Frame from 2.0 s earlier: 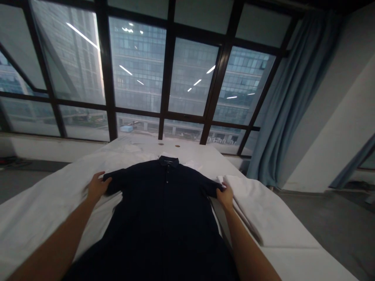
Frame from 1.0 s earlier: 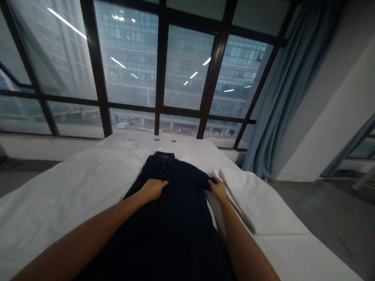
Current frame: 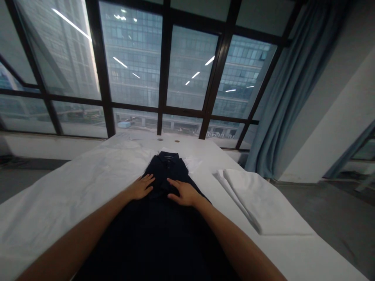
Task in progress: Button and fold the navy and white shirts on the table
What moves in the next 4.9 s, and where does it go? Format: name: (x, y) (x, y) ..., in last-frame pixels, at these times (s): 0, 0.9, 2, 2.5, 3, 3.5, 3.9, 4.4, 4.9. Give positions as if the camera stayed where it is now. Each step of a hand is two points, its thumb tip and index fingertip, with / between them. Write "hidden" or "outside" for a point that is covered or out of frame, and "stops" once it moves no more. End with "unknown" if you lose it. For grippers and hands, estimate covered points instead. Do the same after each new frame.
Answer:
navy polo shirt: (162, 214) (165, 202) (161, 223) (163, 230) (177, 232) (182, 235) (181, 233) (168, 234) (169, 230)
right hand: (170, 195)/(168, 180) (182, 165)/(186, 165) (191, 194)/(194, 184) (211, 210)/(211, 206) (210, 214)/(207, 209) unknown

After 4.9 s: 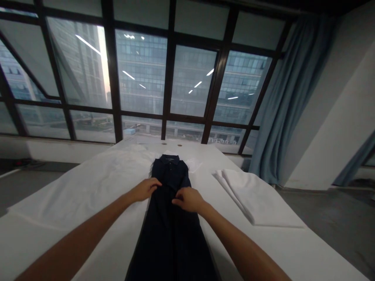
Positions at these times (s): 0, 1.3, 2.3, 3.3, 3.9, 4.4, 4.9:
navy polo shirt: (171, 215) (172, 202) (171, 203) (170, 207) (171, 220) (173, 218) (176, 193)
left hand: (157, 190)/(163, 189) (165, 179)/(164, 174) (161, 174)/(160, 171) (161, 181)/(161, 174) (138, 221)/(153, 217) (142, 233)/(161, 235) (161, 179)/(161, 186)
right hand: (173, 203)/(176, 202) (190, 178)/(186, 173) (187, 171)/(187, 169) (190, 178)/(187, 175) (203, 217)/(190, 209) (198, 240)/(187, 239) (198, 179)/(194, 184)

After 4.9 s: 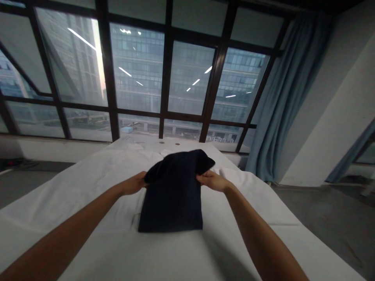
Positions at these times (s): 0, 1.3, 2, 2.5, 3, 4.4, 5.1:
navy polo shirt: (173, 194) (170, 199) (169, 198) (206, 190) hidden (244, 192) (244, 192)
white button-up shirt: (88, 187) (88, 187) (88, 187) (88, 187) (88, 187) (120, 188) (164, 191)
left hand: (157, 180)/(158, 186) (166, 202)/(161, 191) (155, 200)/(152, 189) (154, 202)/(153, 193) (154, 202)/(151, 192) (126, 181)/(125, 187) (222, 211)/(215, 214)
right hand: (195, 179)/(192, 184) (176, 196)/(181, 188) (185, 188)/(187, 189) (219, 172)/(216, 171) unknown

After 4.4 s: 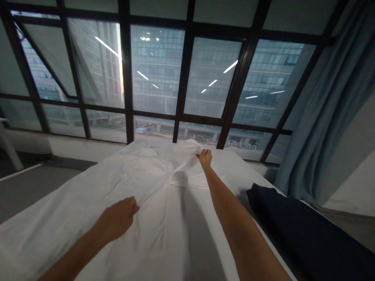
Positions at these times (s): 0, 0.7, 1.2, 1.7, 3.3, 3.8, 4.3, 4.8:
white button-up shirt: (129, 207) (192, 239) outside (198, 258) (181, 231) (177, 228) (185, 236) (185, 226)
left hand: (135, 206)/(133, 214) outside (249, 276)/(231, 277) outside (139, 181)/(138, 179) (116, 178)/(115, 178) (135, 177)/(132, 179) (164, 186)/(164, 182)

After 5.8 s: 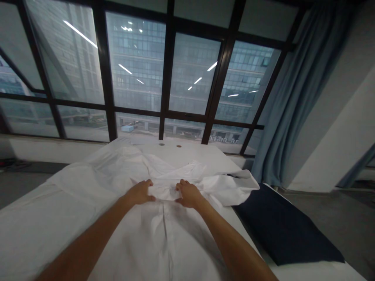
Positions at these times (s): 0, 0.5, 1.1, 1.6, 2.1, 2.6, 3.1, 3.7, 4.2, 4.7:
white button-up shirt: (165, 230) (163, 225) (165, 228) (165, 229) (164, 228) (166, 228) (167, 225) (168, 228) (167, 230) (165, 220)
left hand: (153, 198)/(153, 186) (156, 181)/(155, 180) (155, 186)/(157, 177) (159, 183)/(159, 182) (157, 175)/(157, 179) (171, 183)/(173, 182) (173, 166)/(174, 169) (176, 184)/(176, 184) (173, 190)/(174, 189) (159, 177)/(160, 175)
right hand: (177, 202)/(176, 191) (177, 178)/(179, 181) (185, 199)/(179, 193) (175, 185)/(174, 179) (181, 195)/(179, 184) (184, 186)/(182, 177) (188, 186)/(187, 173) (189, 172)/(190, 167) (187, 185)/(179, 180) (193, 176)/(192, 173)

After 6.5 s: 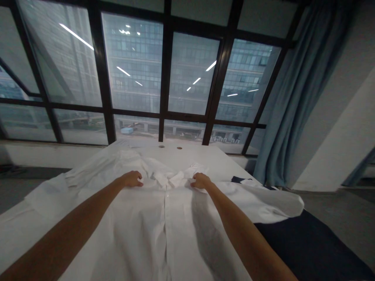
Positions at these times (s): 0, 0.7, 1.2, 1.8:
white button-up shirt: (165, 230) (167, 233) (174, 231) (177, 252)
left hand: (141, 184)/(141, 179) (158, 187)/(158, 177) (161, 182)/(159, 174) (170, 214)/(170, 215)
right hand: (193, 178)/(195, 174) (173, 188)/(177, 180) (174, 184)/(179, 176) (177, 217)/(180, 216)

